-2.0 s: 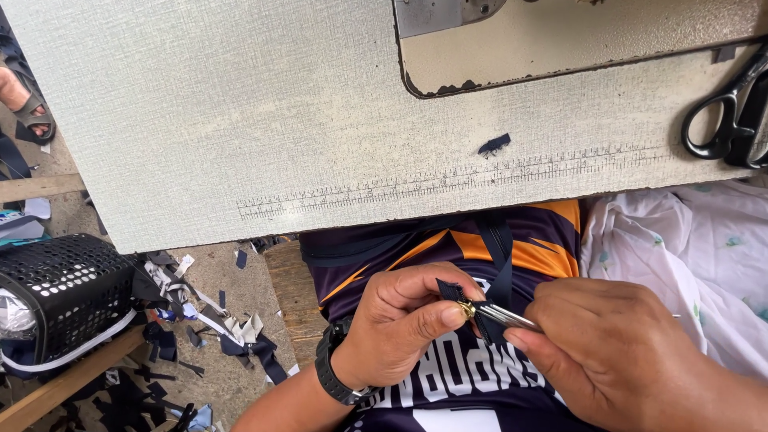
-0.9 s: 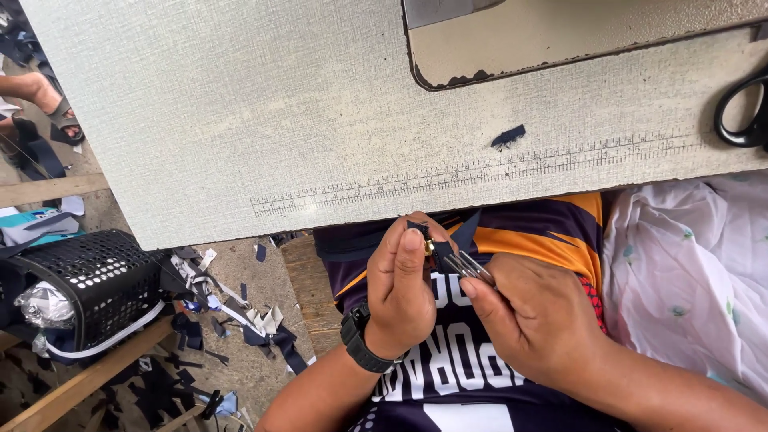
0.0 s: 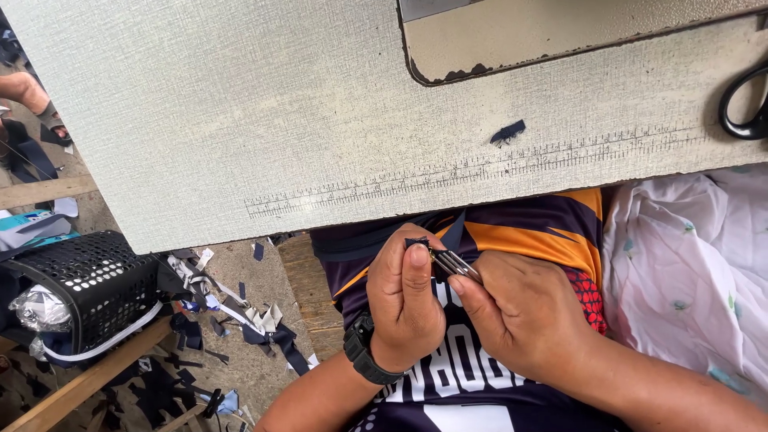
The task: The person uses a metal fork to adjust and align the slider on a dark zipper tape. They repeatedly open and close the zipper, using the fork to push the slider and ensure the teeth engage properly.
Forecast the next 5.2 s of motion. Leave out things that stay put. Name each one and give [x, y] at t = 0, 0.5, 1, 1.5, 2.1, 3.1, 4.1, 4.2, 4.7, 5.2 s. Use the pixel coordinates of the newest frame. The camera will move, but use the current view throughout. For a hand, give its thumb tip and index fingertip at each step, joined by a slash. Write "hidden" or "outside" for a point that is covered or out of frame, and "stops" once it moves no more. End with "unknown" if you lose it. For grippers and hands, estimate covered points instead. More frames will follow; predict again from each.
metal fork: [461, 266] [449, 262] [426, 226] [430, 231] [420, 232] [435, 230] [420, 232] [426, 231] [423, 231] [419, 224]
dark zipper tape with gold slider: [442, 245] [434, 244] [408, 225] [406, 227] [406, 231] [404, 216] [399, 227] [402, 227] [403, 229] [404, 220]
left hand: [414, 249]/[441, 256] [406, 247]/[432, 252] [386, 213]/[403, 244] [376, 207]/[405, 226] [380, 208]/[408, 223] [403, 230]/[421, 214] [376, 205]/[388, 244] [374, 205]/[388, 242] [382, 207]/[402, 239] [388, 202]/[387, 240]
right hand: [462, 282]/[495, 302] [446, 276]/[475, 296] [426, 243]/[462, 267] [428, 249]/[470, 269] [420, 246]/[458, 266] [431, 243]/[460, 263] [418, 249]/[455, 270] [422, 248]/[460, 268] [422, 250]/[463, 270] [414, 239]/[453, 263]

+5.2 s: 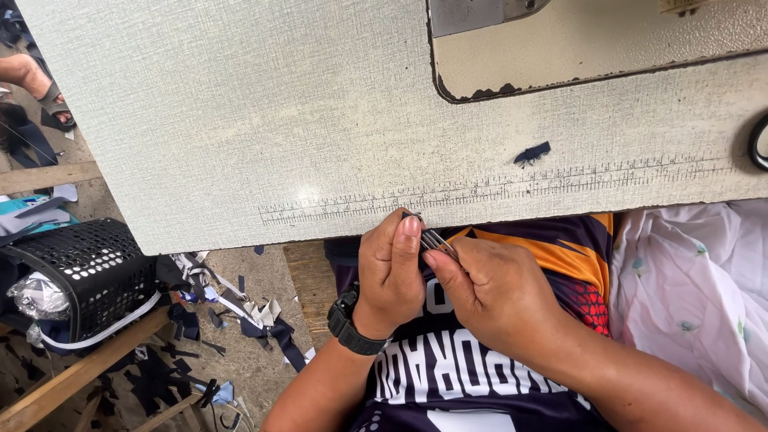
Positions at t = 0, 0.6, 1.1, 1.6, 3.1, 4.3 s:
metal fork: [439, 244] [438, 243] [444, 250] [454, 238] [451, 241] [455, 248]
dark zipper tape with gold slider: [425, 240] [420, 245] [424, 234] [421, 233] [426, 247] [433, 257]
left hand: [411, 223]/[407, 259] [408, 223]/[411, 258] [411, 221]/[410, 257] [408, 217]/[408, 251] [405, 222]/[428, 241] [417, 237]/[435, 252]
right hand: [434, 259]/[472, 285] [437, 250]/[472, 280] [441, 260]/[476, 285] [448, 255]/[475, 266] [452, 263]/[446, 224] [452, 264]/[459, 235]

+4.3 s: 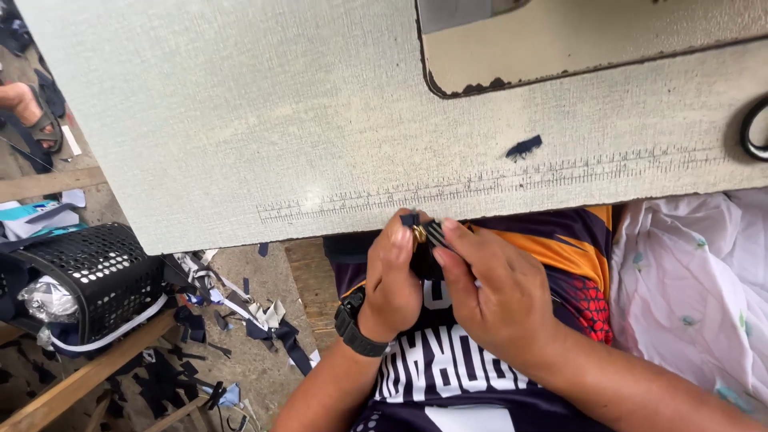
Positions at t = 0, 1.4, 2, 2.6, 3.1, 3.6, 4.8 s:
metal fork: [440, 234] [533, 278] [529, 297] [759, 98] [680, 2] stops
dark zipper tape with gold slider: [424, 246] [451, 315] [462, 298] [451, 257] [455, 287] [454, 307] hidden
left hand: [407, 227]/[426, 242] [445, 330]/[450, 310] [462, 317]/[459, 291] [430, 245]/[449, 229] [452, 310]/[451, 284] [465, 332]/[468, 308] unknown
right hand: [443, 253]/[448, 223] [500, 303]/[491, 274] [482, 308]/[485, 303] [570, 47]/outside [469, 313]/[487, 322] [483, 323]/[488, 322] unknown

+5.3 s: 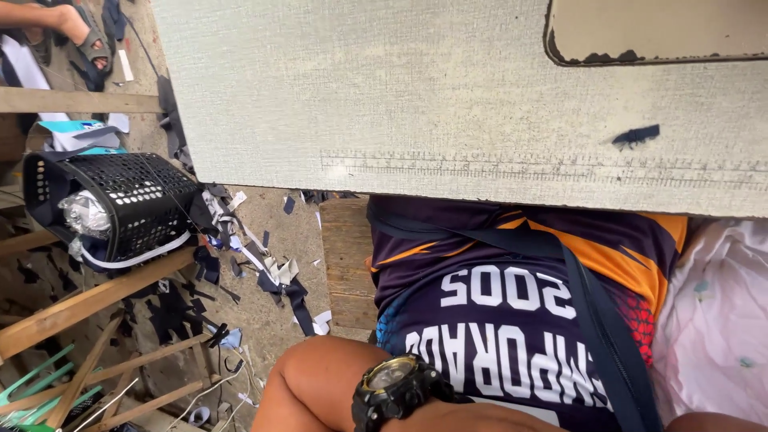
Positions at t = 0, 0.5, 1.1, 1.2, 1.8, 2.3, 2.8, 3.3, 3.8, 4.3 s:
metal fork: outside outside outside outside outside outside [577, 265] [553, 328] [552, 381] [554, 380]
dark zipper tape with gold slider: hidden hidden [586, 279] [589, 282] [580, 207] [565, 199] [545, 239] [511, 275] [514, 293] [515, 299]

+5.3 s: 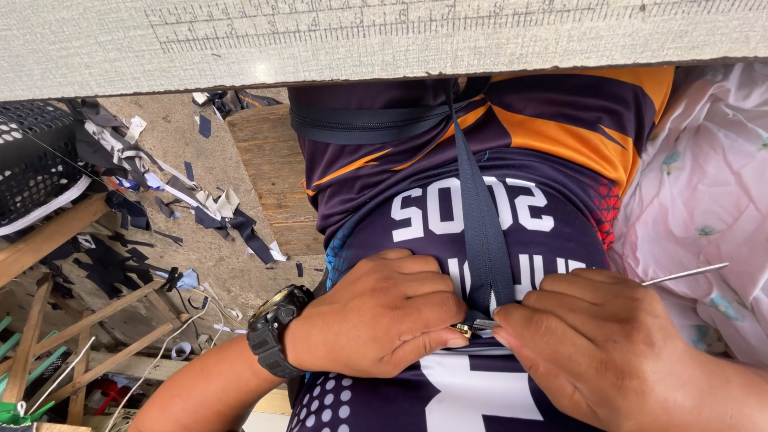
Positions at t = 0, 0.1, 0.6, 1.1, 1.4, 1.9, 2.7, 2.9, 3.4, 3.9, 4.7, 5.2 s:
metal fork: [528, 316] [527, 316] [525, 314] [518, 326] [505, 324] [490, 321] [509, 314] [502, 313] [489, 314] [650, 263] [611, 252] [622, 258]
dark zipper tape with gold slider: [480, 228] [482, 229] [482, 226] [493, 230] [497, 230] [500, 228] [498, 226] [508, 226] [508, 226] [513, 220] [484, 214] [483, 215]
left hand: [465, 340]/[447, 322] [464, 341]/[448, 323] [463, 342]/[451, 325] [465, 334]/[460, 320] [468, 338]/[442, 326] [470, 333]/[443, 322] [472, 325]/[444, 318] [471, 324]/[442, 316] [471, 324]/[440, 318] [471, 323]/[444, 316] [461, 334]/[440, 321] [456, 323]/[443, 317]
right hand: [507, 331]/[511, 329] [506, 332]/[508, 326] [505, 336]/[496, 316] [515, 338]/[515, 307] [503, 334]/[506, 313] [499, 327]/[510, 320] [503, 329]/[497, 293] [501, 321]/[504, 316] [495, 322]/[503, 325] [500, 326]/[507, 328] [496, 330]/[497, 313] [497, 327]/[500, 317]

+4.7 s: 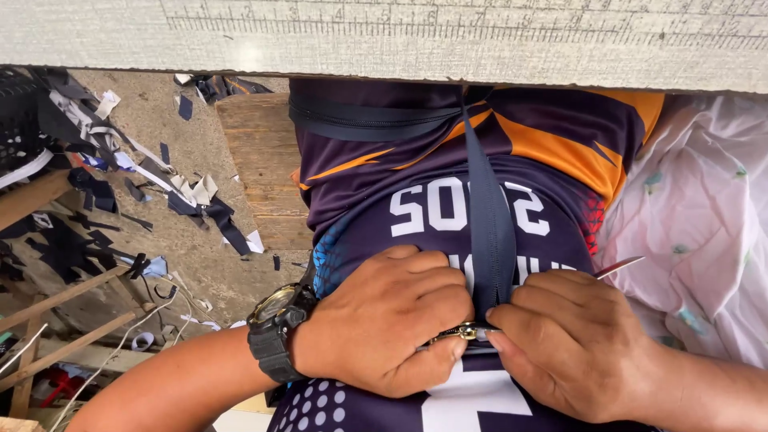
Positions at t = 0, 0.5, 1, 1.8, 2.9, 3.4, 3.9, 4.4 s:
metal fork: [614, 268] [623, 275] [636, 286] [625, 281] [527, 272] [575, 273] [572, 304] [587, 313]
dark zipper tape with gold slider: [488, 222] [486, 224] [485, 226] [481, 216] [494, 182] [531, 184] [600, 200] [568, 197]
left hand: [464, 341]/[440, 326] [456, 329]/[442, 322] [461, 337]/[445, 322] [476, 322]/[452, 306] [486, 275]/[508, 243] [509, 273]/[509, 280] [530, 282]/[505, 290] [548, 302]/[508, 289]
right hand: [494, 337]/[495, 320] [495, 335]/[497, 324] [496, 332]/[500, 329] [487, 329]/[471, 260] [501, 287]/[511, 262] [525, 277]/[535, 261] [530, 306]/[534, 296] [547, 307]/[544, 287]

